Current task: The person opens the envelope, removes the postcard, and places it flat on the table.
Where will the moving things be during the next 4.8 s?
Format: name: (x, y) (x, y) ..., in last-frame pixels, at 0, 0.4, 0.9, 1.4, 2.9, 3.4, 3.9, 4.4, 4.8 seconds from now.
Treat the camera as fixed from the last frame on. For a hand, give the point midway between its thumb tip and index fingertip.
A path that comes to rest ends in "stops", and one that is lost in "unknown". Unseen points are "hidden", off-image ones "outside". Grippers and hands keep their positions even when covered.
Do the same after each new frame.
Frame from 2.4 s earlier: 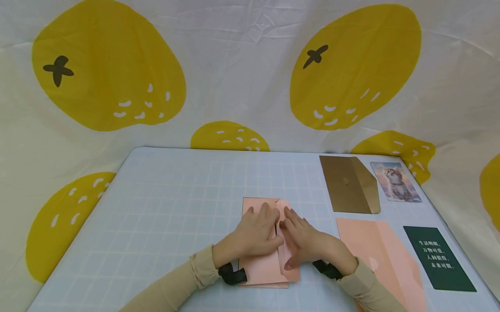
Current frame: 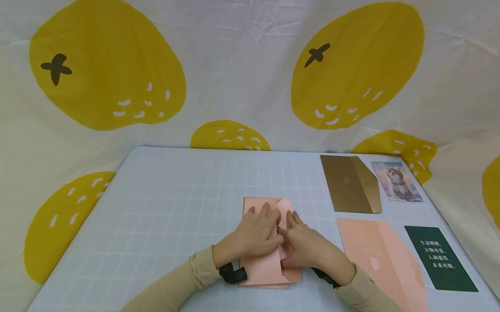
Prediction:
green postcard with white text: hidden hidden hidden (280, 244) (287, 244) (288, 244) (295, 243) (309, 241) (324, 242)
left hand: (277, 232) (278, 232) (277, 232) (278, 231) (280, 250) (281, 251) (282, 245) (280, 242) (278, 243)
right hand: (277, 245) (280, 244) (279, 247) (282, 239) (291, 235) (294, 238) (304, 237) (322, 237) (338, 238)

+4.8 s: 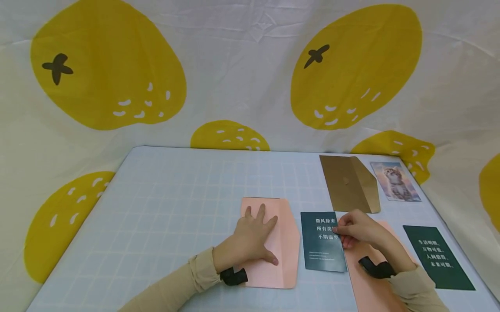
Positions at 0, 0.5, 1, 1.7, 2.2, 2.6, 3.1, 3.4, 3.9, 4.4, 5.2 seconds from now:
pink envelope: (270, 242) (268, 242) (267, 242) (261, 227) (259, 208) (259, 196) (258, 184) (255, 183) (245, 181) (237, 180) (227, 178)
green postcard with white text: (323, 241) (320, 242) (319, 242) (315, 224) (309, 205) (308, 195) (305, 185) (302, 181) (295, 177) (286, 175) (279, 172)
left hand: (277, 243) (276, 244) (273, 266) (265, 241) (267, 222) (270, 209) (268, 194) (262, 192) (248, 190) (237, 190) (242, 176)
right hand: (337, 237) (332, 234) (321, 259) (315, 239) (308, 218) (305, 207) (303, 196) (301, 192) (292, 186) (282, 184) (276, 183)

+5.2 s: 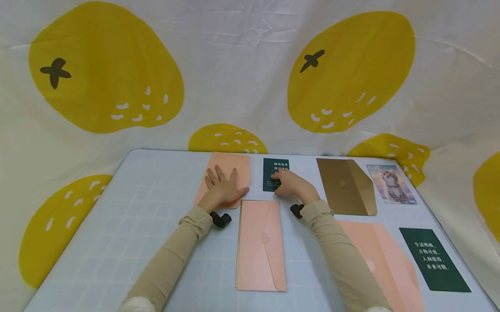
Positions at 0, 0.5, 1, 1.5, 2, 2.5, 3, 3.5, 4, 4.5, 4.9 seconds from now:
pink envelope: (224, 180) (200, 181) (173, 182) (149, 182) (143, 180) (142, 179) (141, 179) stops
green postcard with white text: (277, 175) (265, 174) (247, 175) (230, 177) (207, 177) (197, 177) (191, 179) (190, 179) stops
left hand: (240, 179) (215, 179) (182, 179) (157, 180) stops
right hand: (274, 185) (259, 183) (241, 184) (222, 186) (200, 187) (189, 190) (183, 191) unknown

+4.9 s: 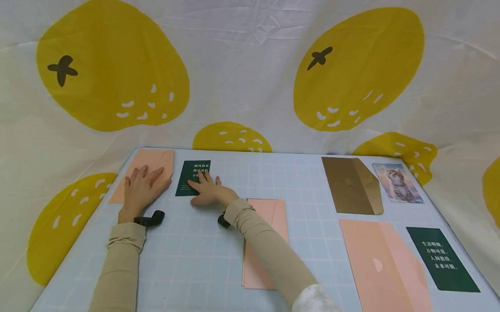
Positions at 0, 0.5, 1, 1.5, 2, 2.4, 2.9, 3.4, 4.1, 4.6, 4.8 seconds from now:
left hand: (161, 174) (162, 175) (161, 170) (211, 164) (259, 224) (264, 244) (264, 252) stops

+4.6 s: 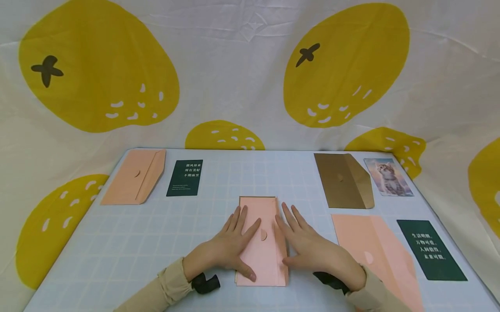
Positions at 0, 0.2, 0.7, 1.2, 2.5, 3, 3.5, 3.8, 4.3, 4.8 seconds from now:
right hand: (280, 239) (285, 241) (286, 248) unknown

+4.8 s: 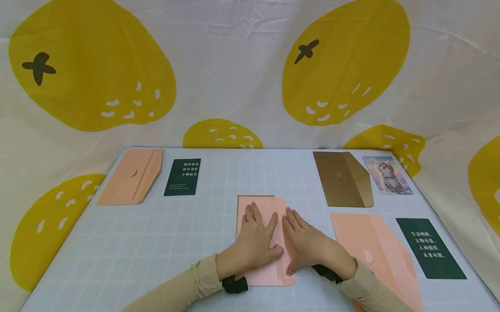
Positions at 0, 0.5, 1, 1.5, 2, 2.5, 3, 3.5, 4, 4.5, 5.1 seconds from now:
left hand: (278, 231) (282, 233) (277, 231) (276, 229) (274, 230) (276, 233) (279, 241) stops

